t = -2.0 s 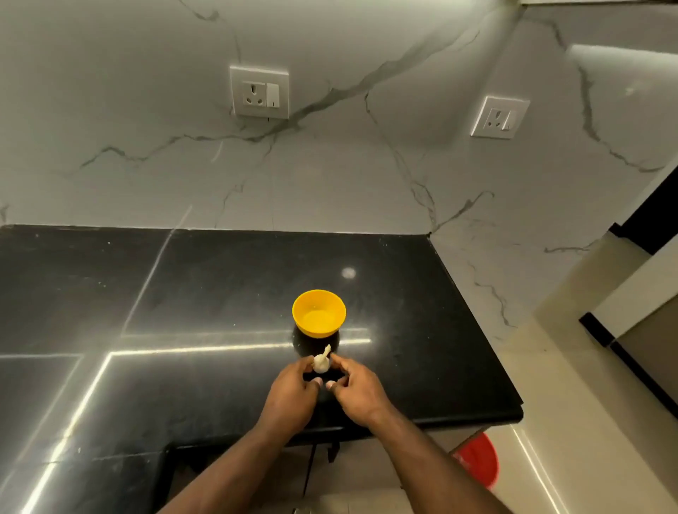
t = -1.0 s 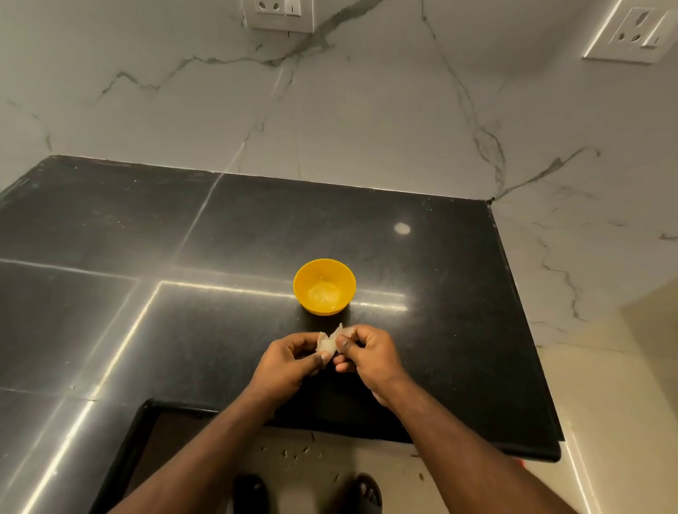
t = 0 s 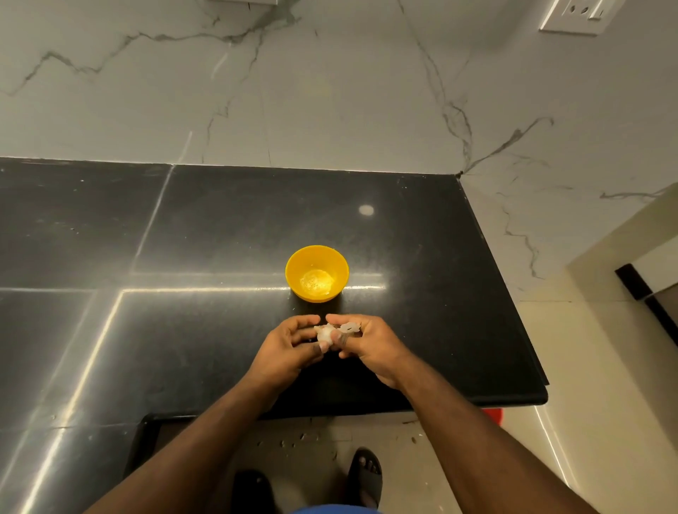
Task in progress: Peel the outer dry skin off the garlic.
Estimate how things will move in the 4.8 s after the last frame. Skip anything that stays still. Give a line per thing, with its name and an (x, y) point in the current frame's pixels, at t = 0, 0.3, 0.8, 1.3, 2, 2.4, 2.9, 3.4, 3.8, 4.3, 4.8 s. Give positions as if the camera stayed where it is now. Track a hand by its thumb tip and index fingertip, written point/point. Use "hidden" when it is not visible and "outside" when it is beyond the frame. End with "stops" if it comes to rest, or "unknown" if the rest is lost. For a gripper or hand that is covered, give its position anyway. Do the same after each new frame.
pile of dry garlic skins: hidden hidden (382, 309) hidden hidden (388, 316) (388, 316) (388, 316) (388, 316) (379, 323) (389, 317)
left hand: (326, 347)/(321, 319) (330, 344)/(329, 327) (326, 342)/(323, 324) (323, 347)/(321, 326) (327, 341)/(329, 327) (326, 334)/(333, 321) (329, 345)/(335, 327) (330, 346)/(329, 327) stops
right hand: (333, 337)/(326, 319) (331, 334)/(333, 332) (384, 318)/(377, 291) (340, 321)/(337, 303) (329, 325)/(328, 325) (334, 328)/(326, 317) (343, 321)/(338, 324) (333, 330)/(328, 327) (340, 324)/(334, 329) (371, 313)/(368, 302) (320, 337)/(321, 322)

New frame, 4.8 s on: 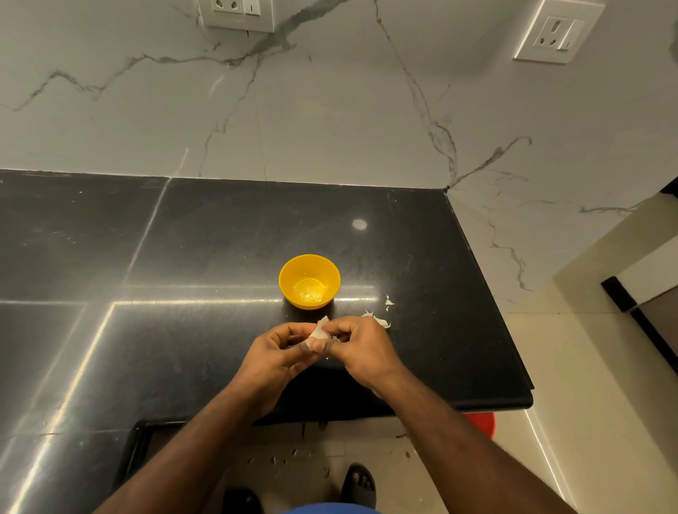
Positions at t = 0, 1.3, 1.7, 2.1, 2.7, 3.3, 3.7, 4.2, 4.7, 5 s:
pile of dry garlic skins: (378, 321) hidden hidden (352, 332) (347, 335) (341, 339) stops
right hand: (312, 341)/(312, 326) (322, 337)/(321, 325) (330, 331)/(329, 319) (352, 324)/(344, 305) (330, 331)/(321, 333) (322, 340)/(313, 326) (350, 319)/(338, 319) (331, 331)/(322, 306) (317, 335)/(316, 320) (321, 331)/(320, 331)

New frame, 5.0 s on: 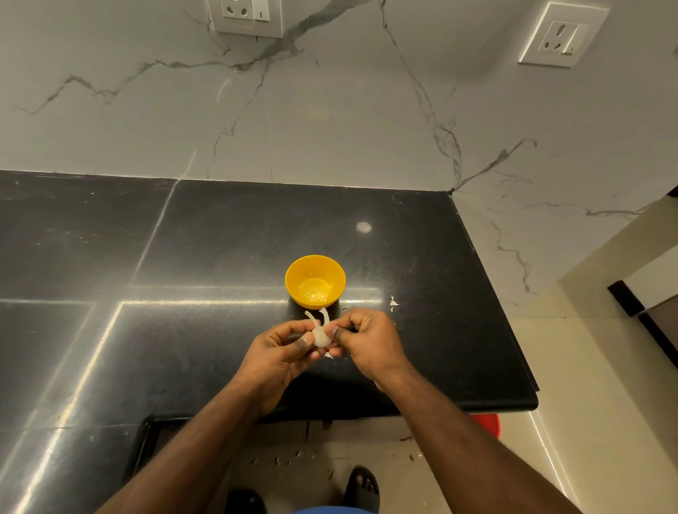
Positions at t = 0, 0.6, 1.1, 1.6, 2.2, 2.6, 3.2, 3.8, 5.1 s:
right hand: (327, 330)/(326, 330) (334, 322)/(329, 321) (360, 323)/(349, 305) (327, 330)/(326, 322) (326, 334)/(316, 324) (340, 319)/(334, 310) (316, 342)/(321, 310) (328, 324)/(326, 312) (354, 312)/(354, 306)

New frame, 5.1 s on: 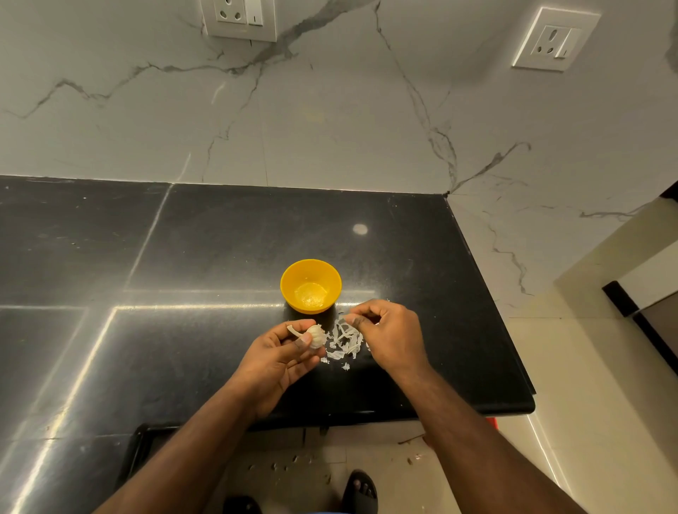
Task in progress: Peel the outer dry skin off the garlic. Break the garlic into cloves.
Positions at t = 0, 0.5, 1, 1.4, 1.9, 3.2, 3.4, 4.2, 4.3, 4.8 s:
garlic bulb: (315, 336) (314, 338) (315, 336) (317, 335) (314, 331) (297, 334) (292, 335) (241, 331) (247, 331) (268, 335)
pile of dry garlic skins: (346, 340) (346, 340) (346, 340) (346, 340) (346, 340) (346, 340) (346, 340) (346, 340) (346, 340) (408, 313)
left hand: (307, 339)/(314, 325) (305, 340)/(313, 326) (310, 339)/(316, 324) (308, 339)/(318, 324) (303, 334)/(312, 321) (297, 335)/(300, 321) (291, 335)/(293, 322) (237, 329)/(249, 321) (240, 328)/(252, 324) (262, 329)/(274, 327)
right hand: (350, 317)/(350, 311) (366, 308)/(357, 304) (326, 335)/(319, 325) (332, 332)/(315, 326) (344, 318)/(337, 310) (350, 314)/(345, 314) (353, 324)/(343, 311) (262, 357)/(260, 329) (265, 358)/(262, 331) (375, 316)/(370, 298)

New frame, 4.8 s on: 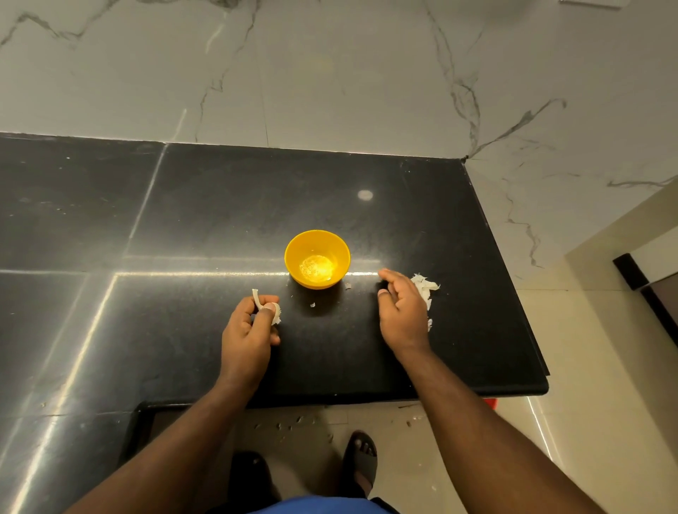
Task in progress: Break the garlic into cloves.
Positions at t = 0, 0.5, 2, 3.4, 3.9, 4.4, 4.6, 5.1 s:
garlic bulb: (271, 313) (279, 312) (330, 317) stops
left hand: (265, 307)/(277, 304) (277, 306)/(287, 300) (327, 319)/(328, 308) (333, 327)/(331, 317) (331, 325)/(330, 315) stops
right hand: (385, 292)/(380, 274) (300, 333)/(294, 309) (325, 321)/(327, 309) (338, 317)/(331, 311) (339, 314)/(332, 309) (338, 318)/(330, 315) (338, 319)/(329, 311) (339, 320)/(332, 306)

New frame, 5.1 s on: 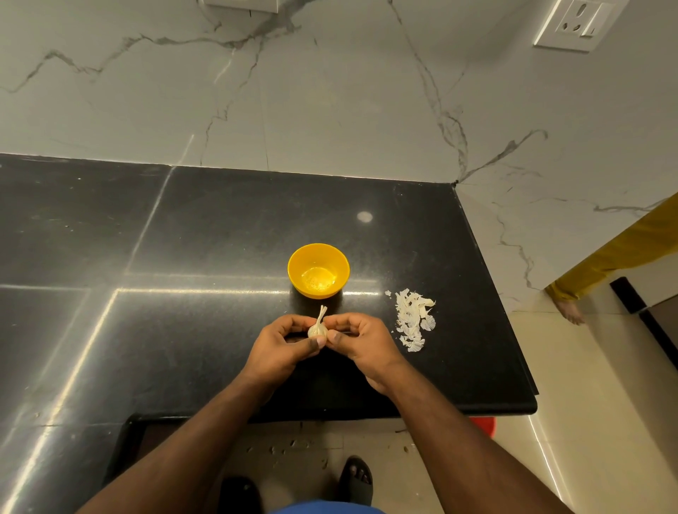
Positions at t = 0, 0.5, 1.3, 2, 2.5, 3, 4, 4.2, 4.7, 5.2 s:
garlic bulb: (318, 333) (314, 332) (302, 337) (286, 333) (301, 337) (295, 328) (283, 339) (277, 342) (274, 336) (301, 325)
garlic clove: hidden hidden hidden hidden hidden (305, 335) (303, 329) (317, 335) (310, 350) (310, 350)
left hand: (323, 343)/(320, 327) (321, 342)/(322, 324) (310, 339)/(313, 336) (284, 333)/(295, 324) (299, 342)/(306, 329) (295, 329)/(299, 322) (292, 328)/(302, 329) (284, 331)/(290, 332) (274, 325)/(286, 326) (304, 322)/(311, 325)
right hand: (330, 335)/(324, 322) (325, 338)/(324, 320) (319, 342)/(319, 322) (321, 343)/(315, 332) (307, 334)/(305, 334) (312, 328)/(309, 329) (307, 327)/(301, 328) (314, 330)/(313, 331) (327, 331)/(325, 331) (306, 332)/(309, 328)

